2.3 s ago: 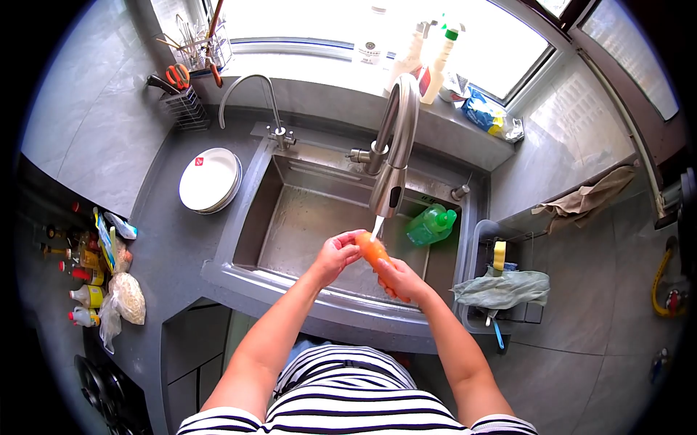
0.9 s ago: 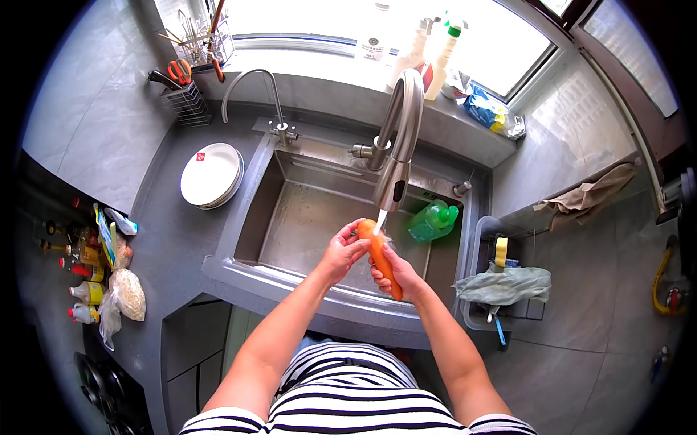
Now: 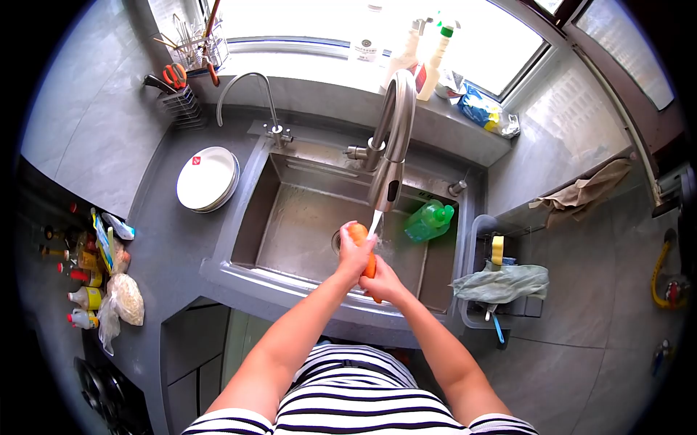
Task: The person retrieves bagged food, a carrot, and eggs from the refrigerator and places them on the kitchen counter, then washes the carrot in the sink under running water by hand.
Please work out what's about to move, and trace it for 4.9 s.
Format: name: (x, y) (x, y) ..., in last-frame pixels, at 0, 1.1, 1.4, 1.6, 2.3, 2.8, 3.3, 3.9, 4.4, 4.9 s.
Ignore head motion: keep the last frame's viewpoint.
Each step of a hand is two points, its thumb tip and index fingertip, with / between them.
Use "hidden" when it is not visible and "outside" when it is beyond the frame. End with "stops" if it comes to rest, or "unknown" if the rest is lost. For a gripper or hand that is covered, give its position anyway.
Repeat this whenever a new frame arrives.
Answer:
orange carrot: (365, 253) (362, 247) (363, 247) (356, 237) (354, 239) (355, 238) (356, 240) stops
left hand: (373, 236)/(356, 223) (362, 223)/(362, 231) (355, 240)/(364, 230) (350, 244)/(353, 228) (349, 239)/(350, 230) (348, 238)/(351, 231) (351, 235)/(354, 231) (351, 239)/(356, 232) (353, 239)/(357, 232) (351, 233)/(354, 228)
right hand: (357, 279)/(364, 264) (357, 270)/(359, 262) (362, 259)/(357, 261) (360, 254)/(360, 257) unknown

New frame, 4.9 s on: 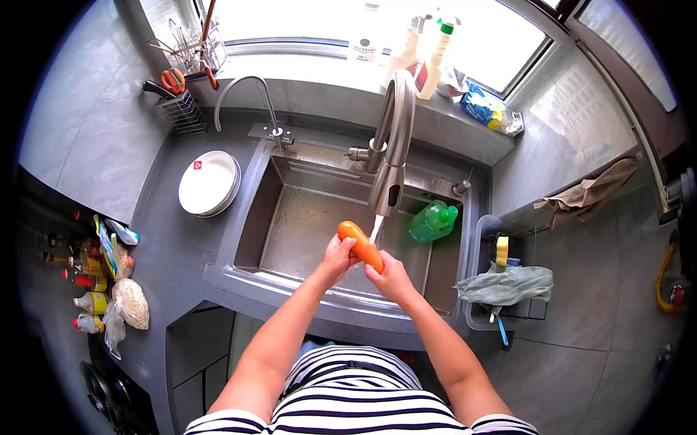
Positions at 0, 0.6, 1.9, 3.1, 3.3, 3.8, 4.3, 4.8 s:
orange carrot: (362, 246) (361, 247) (367, 248) (380, 238) (379, 242) (380, 271) (377, 255) (376, 258)
left hand: (353, 237)/(357, 231) (353, 241)/(357, 233) (371, 219)/(359, 221) (373, 246)/(380, 248) (381, 248)/(378, 244) (353, 211)/(355, 232) (380, 226)/(377, 236) (352, 221)/(362, 231)
right hand: (367, 266)/(372, 262) (367, 267)/(373, 263) (372, 273)/(382, 265) (376, 247)/(382, 238) (375, 265)/(383, 247) (386, 277)/(373, 272) (373, 274)/(383, 253) (377, 285)/(378, 265)

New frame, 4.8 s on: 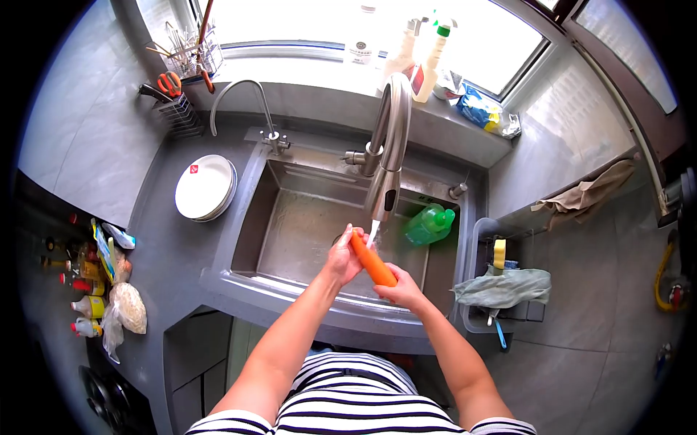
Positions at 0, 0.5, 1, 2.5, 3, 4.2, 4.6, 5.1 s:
orange carrot: (372, 262) (357, 241) (352, 242) (358, 249) (355, 239) (288, 227) (276, 206) (279, 221)
left hand: (349, 226)/(359, 235) (375, 237)/(371, 240) (338, 228)/(356, 232) (355, 237)/(356, 235) (373, 238)/(366, 241) (283, 232)/(290, 234) (273, 212)/(278, 212) (284, 229)/(279, 233)
right hand: (374, 290)/(375, 269) (370, 269)/(380, 243) (367, 248)/(366, 260) (375, 258)/(366, 260) (368, 278)/(382, 246) (312, 208)/(316, 206) (341, 164)/(346, 155) (316, 243)/(319, 246)

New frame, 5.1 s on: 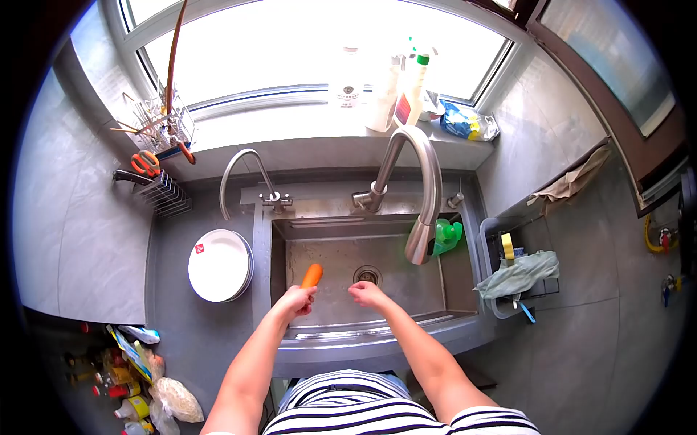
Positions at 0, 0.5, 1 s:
orange carrot: (310, 281) (354, 292) (305, 301)
left hand: (318, 287)/(314, 291) (358, 315)/(347, 293) (232, 309)/(236, 309)
right hand: (347, 288)/(349, 289) (351, 278)/(346, 285) (294, 303)/(295, 298)

